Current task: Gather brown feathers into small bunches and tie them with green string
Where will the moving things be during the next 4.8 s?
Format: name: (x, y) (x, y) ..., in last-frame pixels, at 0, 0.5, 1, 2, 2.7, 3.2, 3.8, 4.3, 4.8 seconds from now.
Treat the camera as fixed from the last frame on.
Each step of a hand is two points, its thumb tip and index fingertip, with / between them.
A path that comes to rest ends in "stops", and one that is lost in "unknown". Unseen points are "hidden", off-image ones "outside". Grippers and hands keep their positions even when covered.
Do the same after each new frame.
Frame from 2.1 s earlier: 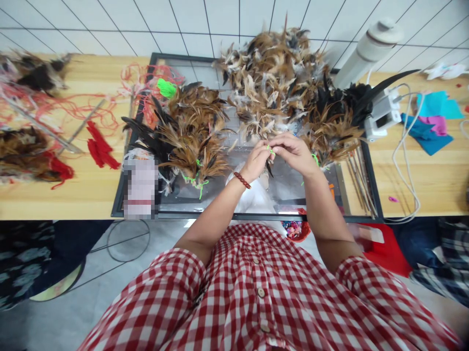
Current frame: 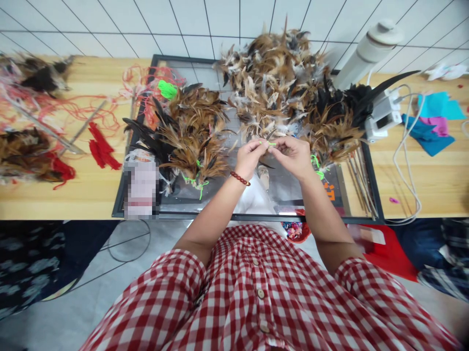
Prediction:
small bunch of brown feathers: (267, 154) (263, 148) (267, 147) (268, 144) (269, 142) (268, 140) (268, 138) (269, 134) (265, 133)
left hand: (270, 142)/(269, 146) (265, 140)/(267, 142) (269, 142)/(269, 142) (270, 144)/(270, 144) (273, 144)/(272, 141) (274, 154)/(268, 143) (272, 152)/(266, 149) (274, 147)/(264, 144) (267, 143)/(258, 142)
right hand: (266, 151)/(271, 148) (268, 148)/(269, 154) (270, 145)/(267, 145) (268, 148)/(267, 143) (272, 145)/(270, 145) (270, 143)/(272, 145) (264, 144)/(269, 147) (267, 143)/(270, 146) (273, 139)/(275, 142)

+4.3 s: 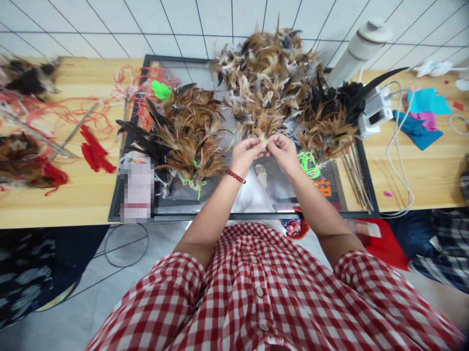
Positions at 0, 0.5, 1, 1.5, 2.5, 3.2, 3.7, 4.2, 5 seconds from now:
small bunch of brown feathers: (265, 133) (261, 132) (260, 143) (264, 148) (259, 156) (261, 163) stops
piece of green string: (265, 141) (266, 136) (259, 144) (264, 140) (266, 143) (266, 146) (268, 148) (310, 148) (279, 163)
left hand: (270, 146)/(260, 143) (263, 141)/(254, 141) (264, 148)/(257, 144) (270, 146)/(264, 135) (262, 137)/(261, 139) (274, 138)/(267, 151) unknown
right hand: (263, 141)/(267, 145) (270, 138)/(271, 141) (265, 156)/(254, 142) (265, 143)/(262, 150) (272, 141)/(270, 129) (268, 147)/(263, 143) (271, 139)/(268, 138) (315, 117)/(314, 120) (272, 148)/(267, 140)

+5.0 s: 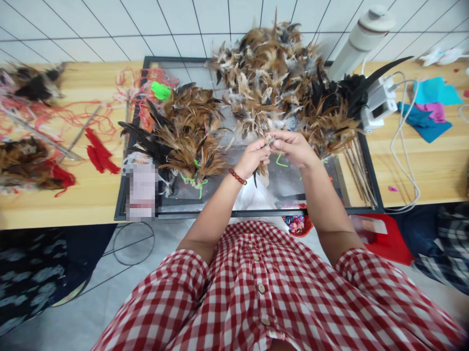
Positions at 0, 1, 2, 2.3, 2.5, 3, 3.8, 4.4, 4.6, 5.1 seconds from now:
small bunch of brown feathers: (262, 158) (260, 159) (259, 157) (260, 155) (260, 156) (256, 149) (261, 153) (264, 161) (264, 163) (260, 158)
left hand: (277, 145)/(269, 150) (271, 142)/(269, 148) (263, 135)/(264, 137) (260, 135)/(264, 133) (258, 135)/(262, 134) (256, 133)/(257, 136) (270, 138)/(264, 148) (276, 149)/(270, 155) (281, 154)/(277, 154) (271, 137)/(267, 149)
right hand: (272, 144)/(266, 137) (269, 143)/(264, 137) (260, 143)/(267, 146) (265, 143)/(266, 145) (261, 147)/(264, 148) (267, 142)/(269, 148) (265, 140)/(265, 137) (271, 144)/(268, 144) (274, 144)/(273, 146) (278, 129)/(272, 126)

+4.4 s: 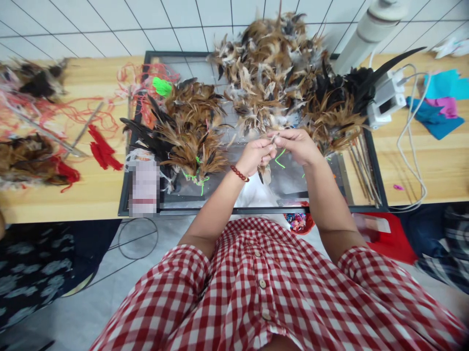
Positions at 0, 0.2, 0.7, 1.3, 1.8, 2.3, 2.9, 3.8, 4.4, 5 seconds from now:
small bunch of brown feathers: (265, 158) (266, 161) (262, 155) (264, 155) (265, 157) (266, 155) (269, 154) (260, 152) (255, 162) (253, 143)
piece of green string: (278, 158) (280, 160) (283, 152) (280, 152) (278, 154) (276, 155) (275, 155) (272, 144) (263, 169) (255, 142)
left hand: (278, 145)/(272, 152) (283, 151)/(279, 151) (273, 133)/(269, 146) (275, 134)/(272, 146) (276, 138)/(274, 149) (281, 138)/(270, 152) (279, 142)/(274, 144) (268, 136)/(266, 146) (271, 155)/(261, 162) (248, 142)/(251, 148)
right hand: (273, 141)/(270, 140) (276, 141)/(275, 143) (280, 125)/(274, 122) (276, 131)/(272, 127) (271, 138)/(271, 141) (272, 134)/(271, 136) (274, 132)/(275, 136) (277, 141)/(278, 141) (261, 137)/(263, 141) (250, 143)/(261, 148)

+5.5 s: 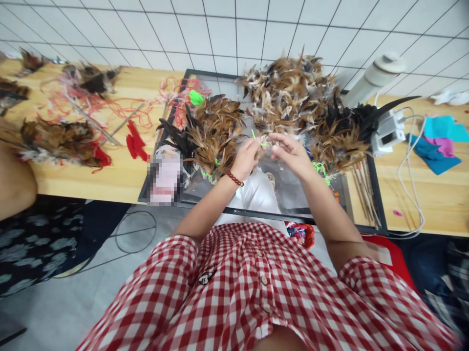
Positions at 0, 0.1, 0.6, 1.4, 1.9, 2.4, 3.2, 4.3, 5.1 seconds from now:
small bunch of brown feathers: (262, 146) (264, 146) (272, 146) (274, 153) (273, 153) (274, 139) (270, 134) (278, 142) (275, 142)
piece of green string: (260, 141) (262, 141) (270, 144) (271, 149) (273, 146) (272, 130) (275, 135) (278, 138) (277, 140)
left hand: (262, 136)/(263, 149) (262, 135)/(262, 150) (270, 139)/(269, 145) (273, 153)/(272, 163) (276, 147)/(273, 155) (275, 131)/(271, 132) (272, 134)/(269, 136) (273, 140)/(275, 137) (269, 136)/(271, 139)
right hand: (270, 146)/(267, 138) (265, 153)/(264, 145) (272, 141)/(276, 146) (278, 145)/(274, 149) (271, 148)/(272, 151) (276, 132)/(274, 129) (275, 138)/(275, 142) (280, 134)/(274, 141) (279, 137)/(283, 143)

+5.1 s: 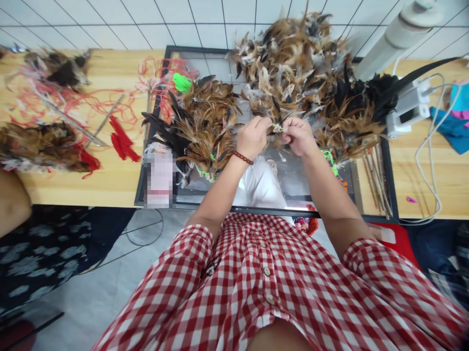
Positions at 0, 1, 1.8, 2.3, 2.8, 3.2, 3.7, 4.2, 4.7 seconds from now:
piece of green string: (278, 128) (273, 137) (279, 129) (275, 132) (277, 129) (272, 126) (275, 126) (277, 126) (274, 118)
left hand: (269, 124)/(271, 126) (277, 114)/(269, 134) (274, 132)/(276, 136) (271, 129)/(271, 132) (272, 133)/(272, 130) (273, 130)/(270, 125) (276, 129)/(269, 127) (280, 124)/(274, 126) (275, 119)/(271, 122)
right hand: (280, 124)/(285, 131) (275, 139)/(279, 141) (278, 133)/(274, 132) (277, 133)/(278, 136) (278, 123)/(280, 125) (269, 131)/(273, 133) (273, 126)/(278, 128) (275, 126)/(277, 130) (273, 131)/(278, 135)

